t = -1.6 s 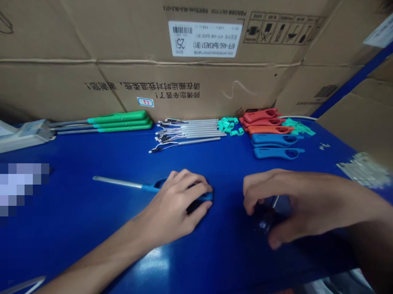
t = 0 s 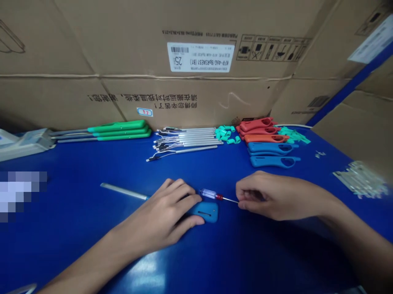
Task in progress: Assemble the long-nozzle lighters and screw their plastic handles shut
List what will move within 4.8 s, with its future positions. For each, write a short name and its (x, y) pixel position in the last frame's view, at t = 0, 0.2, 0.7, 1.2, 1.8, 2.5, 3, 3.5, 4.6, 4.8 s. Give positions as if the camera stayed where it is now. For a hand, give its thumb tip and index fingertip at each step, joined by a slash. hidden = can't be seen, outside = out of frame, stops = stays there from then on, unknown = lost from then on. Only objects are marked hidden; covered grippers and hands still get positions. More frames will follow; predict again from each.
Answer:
purple-handled screwdriver: (219, 197) (212, 197) (218, 188) (222, 182) (223, 194) (228, 199) (225, 195) (220, 187) (220, 191) (221, 185)
right hand: (243, 207)/(251, 211) (229, 208)/(235, 209) (231, 207)/(235, 211) (219, 199)/(221, 205) (217, 206)/(221, 209) (210, 216)/(222, 210) (209, 213)/(221, 208) (214, 204)/(214, 211) (207, 212)/(218, 205) (211, 207)/(213, 204)

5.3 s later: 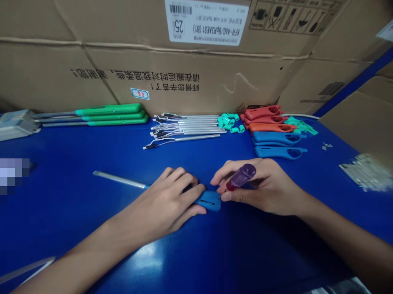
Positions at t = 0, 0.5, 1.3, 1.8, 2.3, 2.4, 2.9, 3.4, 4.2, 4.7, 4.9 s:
right hand: (219, 198)/(222, 201) (210, 198)/(229, 197) (217, 203)/(228, 202) (217, 196)/(215, 194) (218, 197)/(219, 200) (217, 200)/(220, 201) (213, 204)/(220, 195) (222, 198)/(214, 198) (216, 200)/(227, 197) (226, 194)/(209, 192) (223, 192)/(214, 198)

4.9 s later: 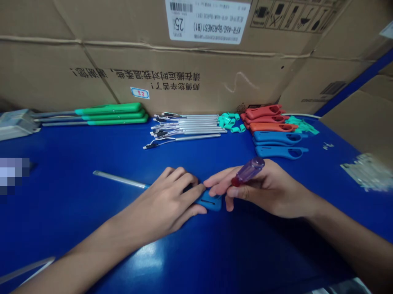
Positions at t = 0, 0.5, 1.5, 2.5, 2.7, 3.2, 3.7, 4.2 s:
purple-handled screwdriver: (238, 180) (232, 187) (236, 193) (235, 181) (232, 186) (235, 183) (240, 189) (230, 186)
right hand: (224, 192)/(215, 198) (219, 212)/(223, 196) (218, 211)/(231, 201) (220, 199)/(220, 199) (224, 196)/(218, 202) (219, 201)/(217, 199) (216, 208)/(231, 199) (220, 199)/(224, 200)

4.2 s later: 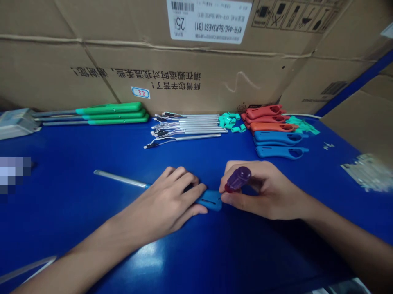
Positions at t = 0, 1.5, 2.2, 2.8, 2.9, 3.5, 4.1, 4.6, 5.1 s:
purple-handled screwdriver: (231, 186) (232, 188) (232, 186) (229, 184) (230, 184) (236, 191) (240, 188) (238, 186) (231, 181)
right hand: (221, 198)/(225, 199) (227, 199)/(222, 204) (217, 202)/(224, 196) (222, 195)/(223, 200) (222, 197)/(226, 202) (217, 207)/(232, 205) (226, 201)/(215, 204) (220, 199)/(232, 197) (223, 195)/(216, 196)

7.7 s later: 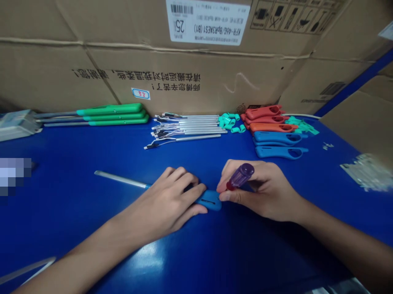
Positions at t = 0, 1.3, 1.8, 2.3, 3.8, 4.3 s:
purple-handled screwdriver: (233, 184) (238, 187) (229, 186) (231, 194) (233, 181) (231, 185)
right hand: (219, 198)/(225, 200) (214, 206)/(237, 198) (222, 197)/(219, 200) (218, 210)/(230, 196) (216, 195)/(228, 193) (224, 196)/(221, 200)

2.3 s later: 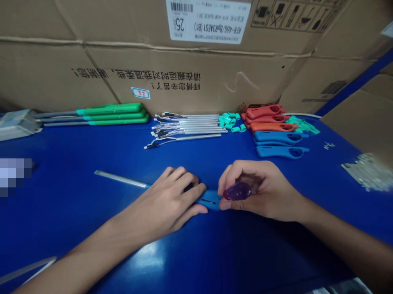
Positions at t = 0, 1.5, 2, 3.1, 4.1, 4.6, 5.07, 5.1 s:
purple-handled screwdriver: (231, 194) (233, 181) (231, 184) (233, 190) (228, 183) (234, 185) stops
right hand: (218, 210)/(230, 196) (216, 195)/(228, 193) (224, 196)/(221, 200) (225, 199)/(224, 203) (222, 194)/(222, 199) (216, 203)/(231, 196) (223, 193)/(219, 197) (223, 193)/(219, 198)

